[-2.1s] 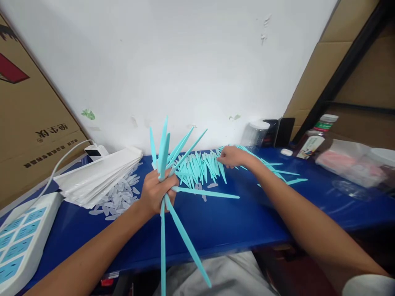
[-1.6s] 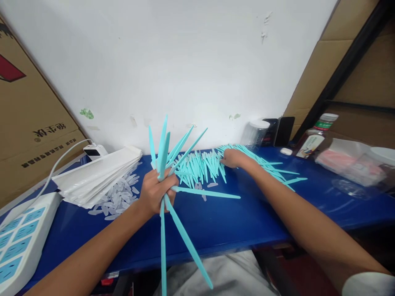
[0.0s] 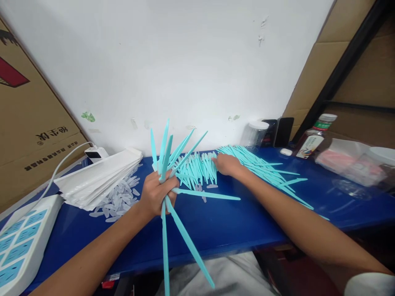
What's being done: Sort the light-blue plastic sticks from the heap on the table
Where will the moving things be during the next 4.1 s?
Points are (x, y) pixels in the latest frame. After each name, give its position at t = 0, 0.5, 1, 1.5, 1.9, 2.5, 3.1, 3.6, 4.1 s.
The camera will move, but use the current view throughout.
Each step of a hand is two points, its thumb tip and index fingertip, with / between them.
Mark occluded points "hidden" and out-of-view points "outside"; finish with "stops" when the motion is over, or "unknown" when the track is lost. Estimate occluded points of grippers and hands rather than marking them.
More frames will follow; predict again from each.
right hand: (212, 158)/(219, 162) (211, 162)/(217, 161) (206, 164)/(213, 160) (223, 171)/(229, 177) (222, 181)/(231, 185) (226, 183)/(233, 187) (227, 181)/(234, 183) (213, 156)/(217, 157) (202, 161)/(200, 155)

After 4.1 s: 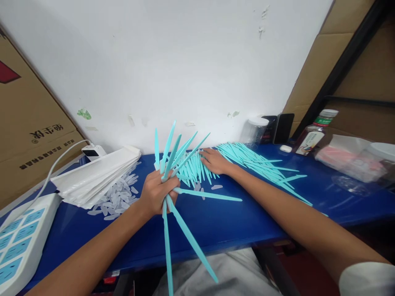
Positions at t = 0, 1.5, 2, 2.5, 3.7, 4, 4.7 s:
bunch of light-blue plastic sticks: (168, 180) (169, 178) (173, 175) (166, 178) (167, 177) (166, 177) (175, 185)
left hand: (177, 188)/(176, 192) (176, 185)/(177, 191) (180, 188)/(180, 194) (174, 192)/(175, 194) (175, 180)/(177, 189) (175, 179)/(176, 187) (183, 187)/(183, 195)
right hand: (201, 158)/(199, 153) (202, 146)/(195, 146) (190, 155)/(184, 153) (203, 158)/(189, 140) (207, 155)/(209, 156) (192, 159)/(197, 165) (200, 162)/(185, 137)

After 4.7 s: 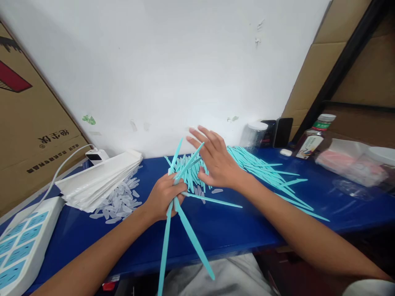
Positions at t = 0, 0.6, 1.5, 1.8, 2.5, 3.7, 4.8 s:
bunch of light-blue plastic sticks: (176, 189) (186, 203) (185, 198) (183, 192) (181, 175) (166, 173) (164, 172)
left hand: (184, 191)/(184, 199) (190, 204)/(191, 208) (173, 182)/(177, 180) (174, 176)/(176, 177) (171, 171)/(172, 164) (168, 165)/(161, 164) (169, 166)/(160, 159)
right hand: (201, 167)/(186, 142) (202, 165)/(199, 166) (195, 166)/(201, 176) (178, 207)/(195, 201) (175, 169)/(173, 168) (213, 160)/(224, 164) (209, 166)/(218, 166)

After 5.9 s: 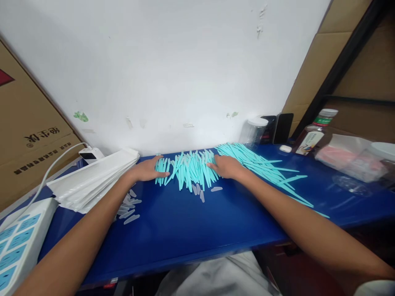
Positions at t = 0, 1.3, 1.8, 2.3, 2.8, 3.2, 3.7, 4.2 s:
bunch of light-blue plastic sticks: (162, 169) (167, 171) (169, 172) (170, 172) (170, 172) (170, 172) (170, 172) (175, 172)
left hand: (170, 172)/(162, 155) (175, 174)/(164, 157) (177, 169)/(166, 158) (178, 173)/(167, 156) (179, 176)/(165, 157) (176, 170)/(164, 158) (176, 166)/(162, 156) (180, 169)/(173, 157)

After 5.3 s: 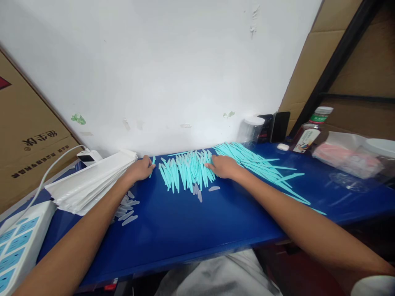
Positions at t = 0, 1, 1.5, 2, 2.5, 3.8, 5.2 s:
left hand: (155, 165)/(150, 166) (167, 167)/(159, 174) (167, 166)/(160, 171) (164, 169)/(157, 174) (161, 167)/(158, 169) (174, 168)/(162, 170) (173, 170)/(161, 164)
right hand: (206, 164)/(214, 165) (205, 164)/(214, 165) (193, 156)/(201, 160) (164, 168)/(169, 164) (165, 180)/(164, 176) (205, 162)/(216, 170) (205, 162)/(216, 169)

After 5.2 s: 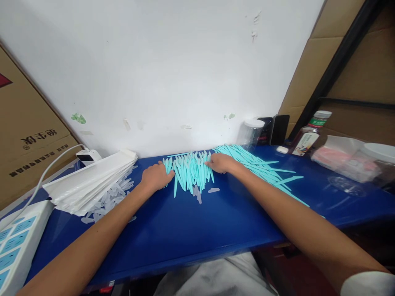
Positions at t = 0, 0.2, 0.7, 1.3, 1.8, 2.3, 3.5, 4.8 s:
light-blue plastic stick: (180, 155) (180, 155) (180, 155) (180, 155) (180, 155) (178, 154) (177, 146) (236, 160)
left hand: (173, 171)/(161, 165) (172, 171)/(161, 163) (175, 170)/(166, 162) (178, 170)/(165, 160) (174, 171)/(166, 174) (179, 172)/(173, 172) (167, 170)/(164, 166) (191, 199)/(201, 198)
right hand: (205, 163)/(216, 171) (204, 164)/(216, 171) (205, 163)/(215, 170) (206, 163)/(214, 169) (206, 164)/(215, 168) (179, 156)/(180, 153) (173, 149)/(169, 146) (229, 157)/(232, 157)

